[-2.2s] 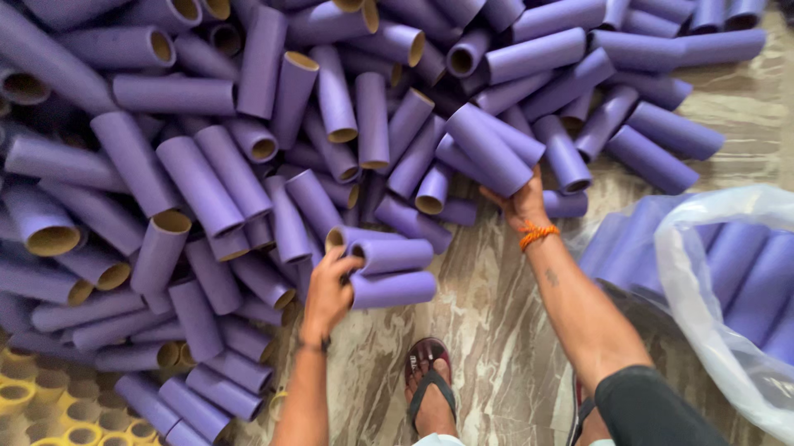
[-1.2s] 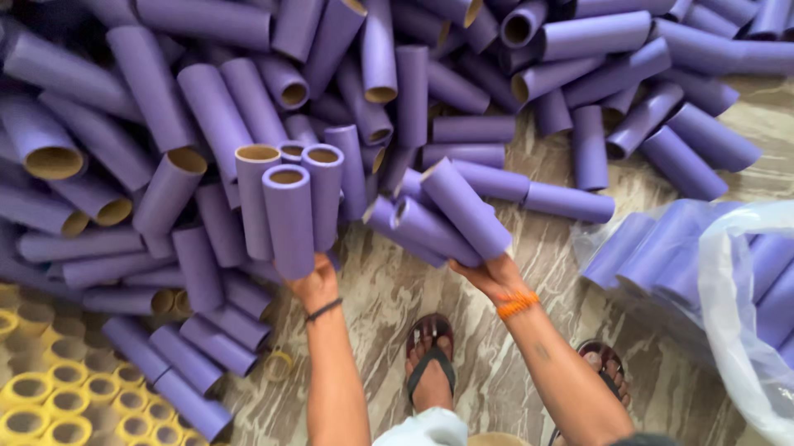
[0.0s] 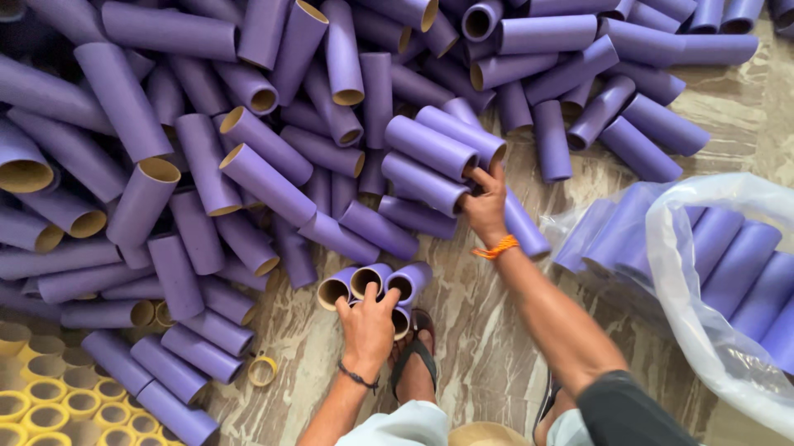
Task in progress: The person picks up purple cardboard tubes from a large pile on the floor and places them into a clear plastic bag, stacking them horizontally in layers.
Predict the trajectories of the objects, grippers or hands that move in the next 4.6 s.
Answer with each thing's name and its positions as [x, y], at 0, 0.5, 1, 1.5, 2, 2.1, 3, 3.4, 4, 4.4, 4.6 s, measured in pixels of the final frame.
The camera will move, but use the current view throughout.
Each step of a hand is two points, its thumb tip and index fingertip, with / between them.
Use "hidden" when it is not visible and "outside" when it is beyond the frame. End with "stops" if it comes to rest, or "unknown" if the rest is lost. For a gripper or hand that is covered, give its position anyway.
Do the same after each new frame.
bunch of purple cardboard tubes: [375, 292] [379, 300] [396, 288] [387, 312] outside outside outside stops
bunch of purple cardboard tubes: [440, 155] [498, 291] [494, 298] [561, 366] outside outside outside stops
clear plastic bag: [695, 279] [695, 279] [695, 279] [695, 279] [695, 279] [695, 279] [722, 286] [667, 306] [703, 287] [745, 292] [733, 295]
left hand: [383, 308]/[396, 296] [388, 305]/[399, 299] [409, 300]/[417, 300] [395, 315]/[409, 307] outside outside outside/[783, 182] [745, 210]/[691, 186] [724, 261]/[712, 244] [759, 276]/[789, 229] outside
right hand: [459, 193]/[461, 173] [507, 315]/[484, 302] [486, 305]/[471, 302] [565, 351]/[536, 329] outside outside outside outside outside outside outside

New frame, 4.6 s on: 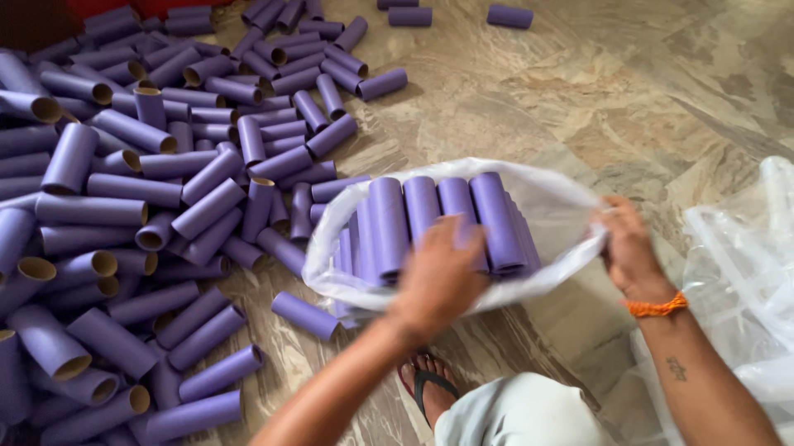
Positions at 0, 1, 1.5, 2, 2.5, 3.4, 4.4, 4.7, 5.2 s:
clear plastic bag: [449, 240] [463, 240] [454, 257] [443, 251] [418, 246] [425, 243] hidden hidden hidden
left hand: [470, 269]/[478, 221] [471, 264]/[481, 246] [431, 240]/[428, 210] [302, 234]/[303, 225] [313, 228]/[308, 209] [304, 227]/[300, 209] outside outside outside
right hand: [592, 216]/[594, 202] [617, 224]/[616, 203] [511, 261]/[529, 222] [382, 267]/[355, 251] [347, 248]/[347, 246] [319, 247]/[309, 240] outside outside outside

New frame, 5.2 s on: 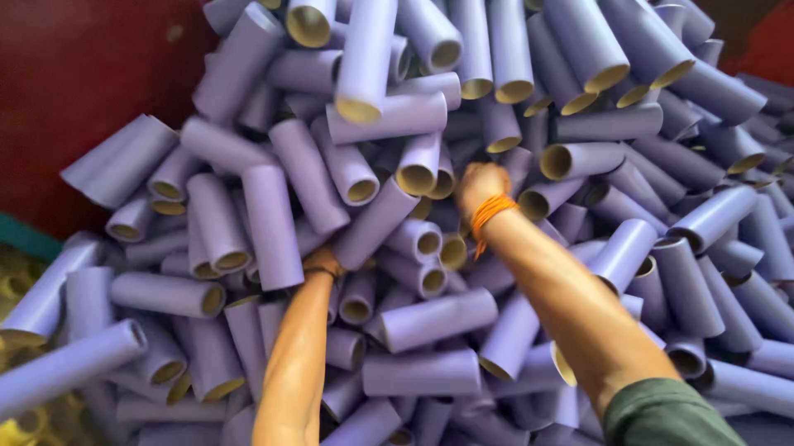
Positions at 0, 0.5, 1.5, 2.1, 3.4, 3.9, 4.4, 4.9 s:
bunch of purple cardboard tubes: hidden hidden hidden outside [714, 438] [668, 424] [573, 439] outside
left hand: [366, 227]/[364, 223] [399, 357]/[382, 340] outside outside outside outside outside outside
right hand: [464, 181]/[479, 171] [535, 362]/[527, 296] outside outside outside/[700, 425] outside/[689, 420] outside/[573, 445] outside

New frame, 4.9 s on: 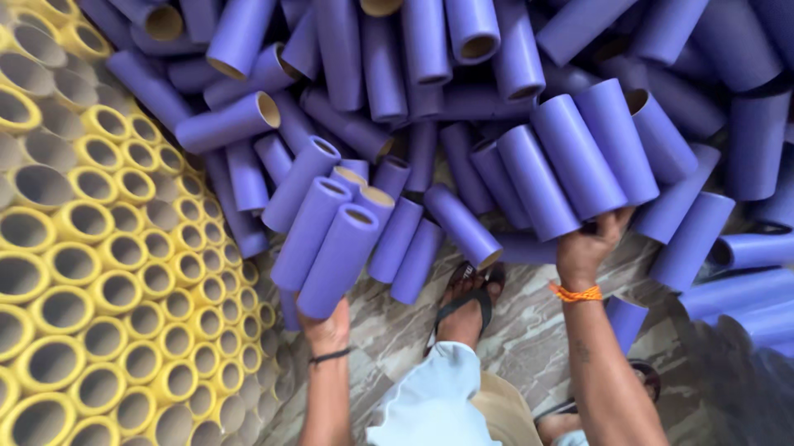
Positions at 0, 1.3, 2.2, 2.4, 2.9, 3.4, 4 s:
clear plastic bag: [738, 353] [738, 353] [773, 379] outside outside outside outside
bunch of purple cardboard tubes: [583, 159] outside hidden hidden hidden hidden hidden
left hand: [309, 285]/[307, 262] outside outside outside outside outside outside
right hand: [567, 209]/[593, 191] outside outside outside outside outside outside

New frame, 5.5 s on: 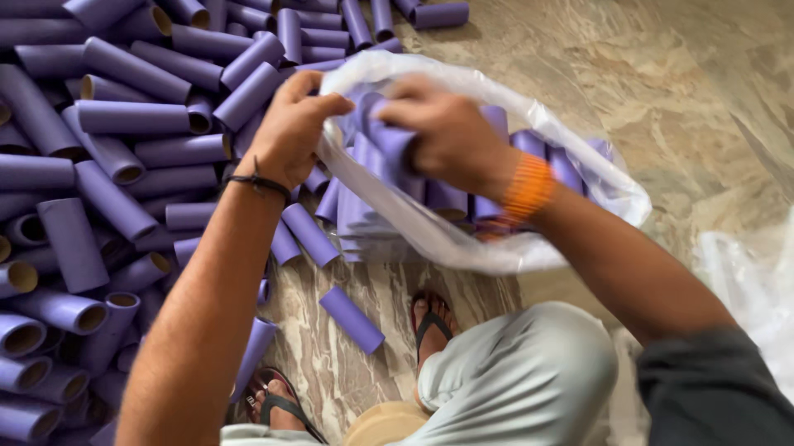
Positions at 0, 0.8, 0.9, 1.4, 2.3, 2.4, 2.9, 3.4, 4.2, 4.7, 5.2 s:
clear plastic bag: [478, 173] [449, 164] [468, 175] [475, 182] [481, 181] [476, 174] [491, 164] [502, 158] [467, 180] [511, 158] [507, 169]
left hand: [342, 104]/[339, 90] [344, 92]/[342, 72] [383, 104]/[378, 78] [351, 139]/[359, 148] [306, 94]/[343, 123] [326, 91]/[349, 124] [416, 77]/[431, 64] [618, 191]/[611, 192] [525, 184]/[554, 168] [629, 171]/[642, 161] [627, 186]/[617, 189]
right hand: [416, 142]/[392, 123] [454, 175]/[461, 135] [472, 182]/[481, 134] [662, 195]/[604, 186] [666, 187]/[602, 185] [646, 182]/[604, 186] [718, 141]/[735, 121] [734, 134]/[748, 107] [645, 177]/[661, 149] [751, 129]/[741, 112] [734, 142]/[721, 124]

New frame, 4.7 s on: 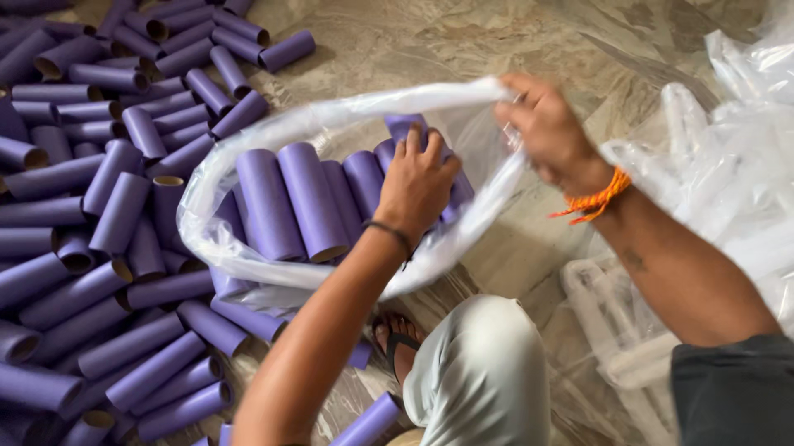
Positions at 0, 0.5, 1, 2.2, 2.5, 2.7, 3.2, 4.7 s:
clear plastic bag: [347, 201] [349, 211] [345, 210] [355, 220] [369, 227] stops
bunch of purple cardboard tubes: hidden hidden hidden hidden hidden outside [335, 442] outside
bunch of purple cardboard tubes: hidden hidden hidden hidden hidden [255, 434] [266, 409] outside
left hand: [445, 173]/[452, 160] [467, 177]/[461, 182] [456, 199]/[463, 186] [466, 218]/[479, 187] [452, 242]/[434, 176] [254, 290]/[230, 271] outside outside
right hand: [513, 105]/[500, 94] [508, 120]/[494, 108] [517, 120]/[502, 106] [518, 123]/[508, 101] [474, 127]/[469, 92] [409, 422]/[368, 426] [333, 391]/[293, 405] outside

